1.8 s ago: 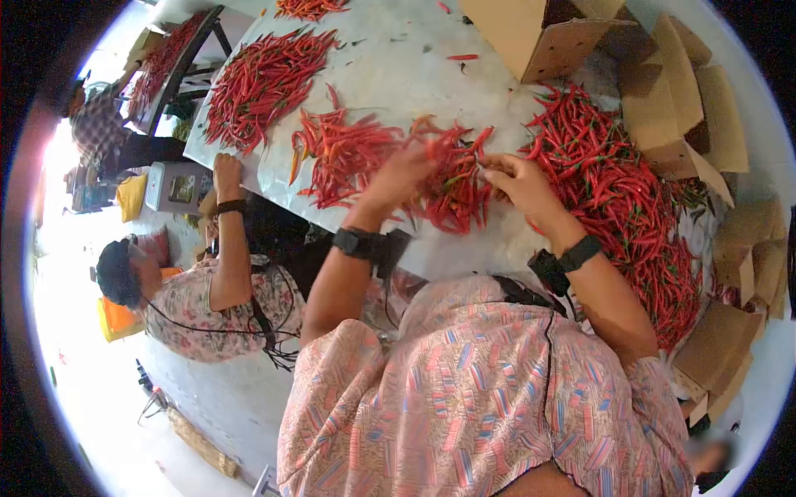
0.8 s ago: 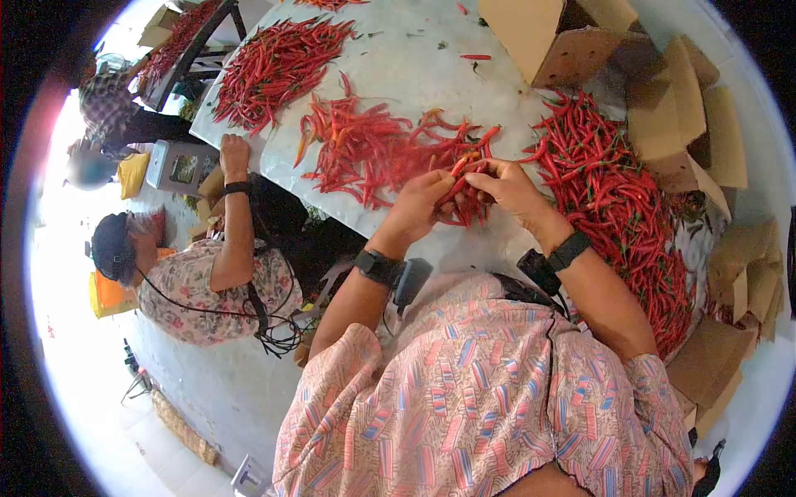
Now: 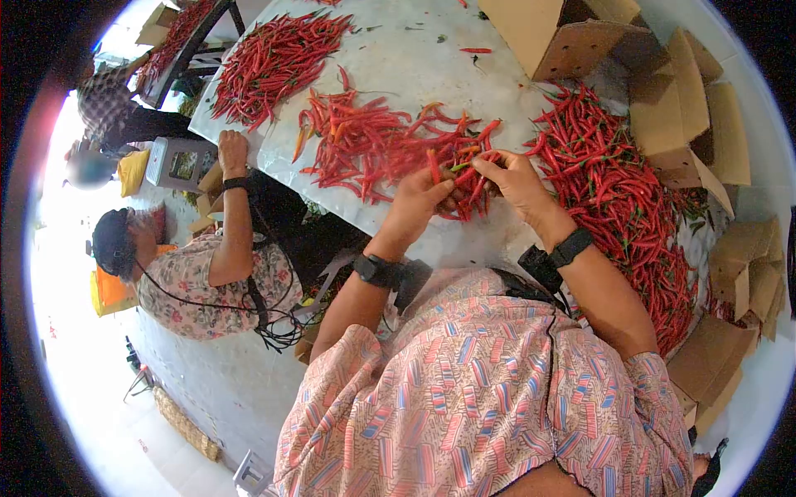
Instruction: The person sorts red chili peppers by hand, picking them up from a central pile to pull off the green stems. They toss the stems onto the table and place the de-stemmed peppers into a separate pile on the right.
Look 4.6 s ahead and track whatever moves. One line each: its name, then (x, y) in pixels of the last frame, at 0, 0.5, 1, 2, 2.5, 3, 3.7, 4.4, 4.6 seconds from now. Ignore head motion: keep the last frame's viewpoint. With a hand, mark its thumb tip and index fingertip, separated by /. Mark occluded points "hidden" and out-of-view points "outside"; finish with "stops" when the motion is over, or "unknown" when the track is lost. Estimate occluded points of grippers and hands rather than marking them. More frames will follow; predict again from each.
orange-red chili pepper: (433, 164) (432, 160) (460, 166) hidden hidden hidden hidden hidden hidden
left hand: (450, 183)/(457, 181) (446, 177)/(455, 180) (467, 187)/(473, 182) (486, 197)/(486, 205) (420, 145)/(419, 142) (377, 122)/(378, 112) (439, 143)/(442, 143) (481, 183)/(485, 177) (489, 189)/(492, 184)
right hand: (474, 161)/(473, 162) (473, 156)/(469, 153) (515, 156)/(513, 162) (497, 174)/(496, 175) (571, 147)/(571, 155) (665, 181)/(670, 181) (501, 172)/(499, 161) (505, 168)/(508, 174) (504, 168)/(511, 176)

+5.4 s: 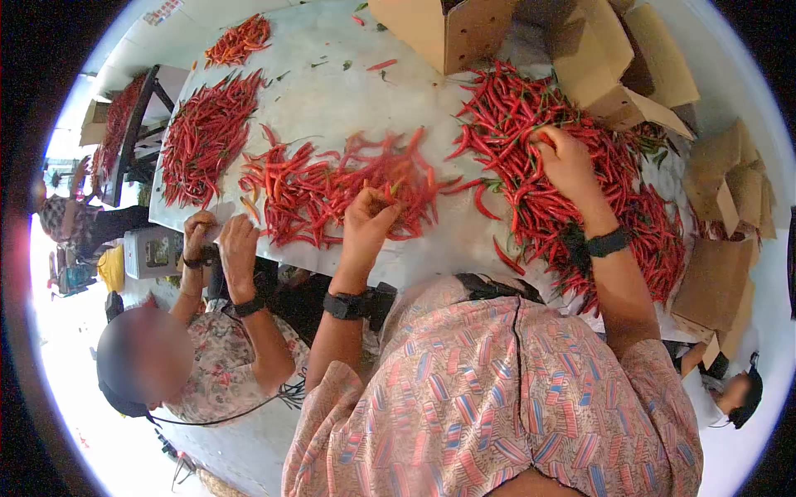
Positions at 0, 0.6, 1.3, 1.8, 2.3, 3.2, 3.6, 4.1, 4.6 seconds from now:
large heap of red chili peppers: (560, 186) (560, 186) (564, 182) (575, 186) (582, 183) (588, 175) (579, 179) (578, 166) (575, 169)
left hand: (396, 205)/(393, 202) (384, 210)/(380, 207) (384, 205)/(379, 202) (369, 210)/(364, 207) (367, 212)/(364, 207) (385, 207)/(381, 203) (373, 221)/(368, 219) (376, 211)/(372, 208) (378, 216)/(375, 213)
right hand: (538, 144)/(536, 132) (582, 159)/(583, 144) (564, 222)/(552, 171) (637, 189)/(633, 159) (649, 188)/(651, 148) (560, 172)/(556, 130) (549, 114)/(541, 86) (507, 80)/(503, 69) (479, 125)/(489, 116)

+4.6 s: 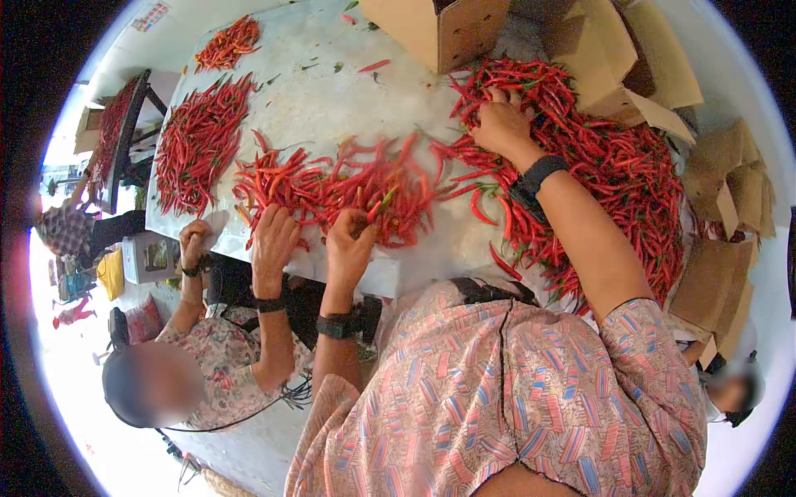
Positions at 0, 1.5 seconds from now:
left hand: (372, 226)/(369, 222) (392, 188)/(395, 185)
right hand: (474, 129)/(485, 118) (466, 200)/(448, 152)

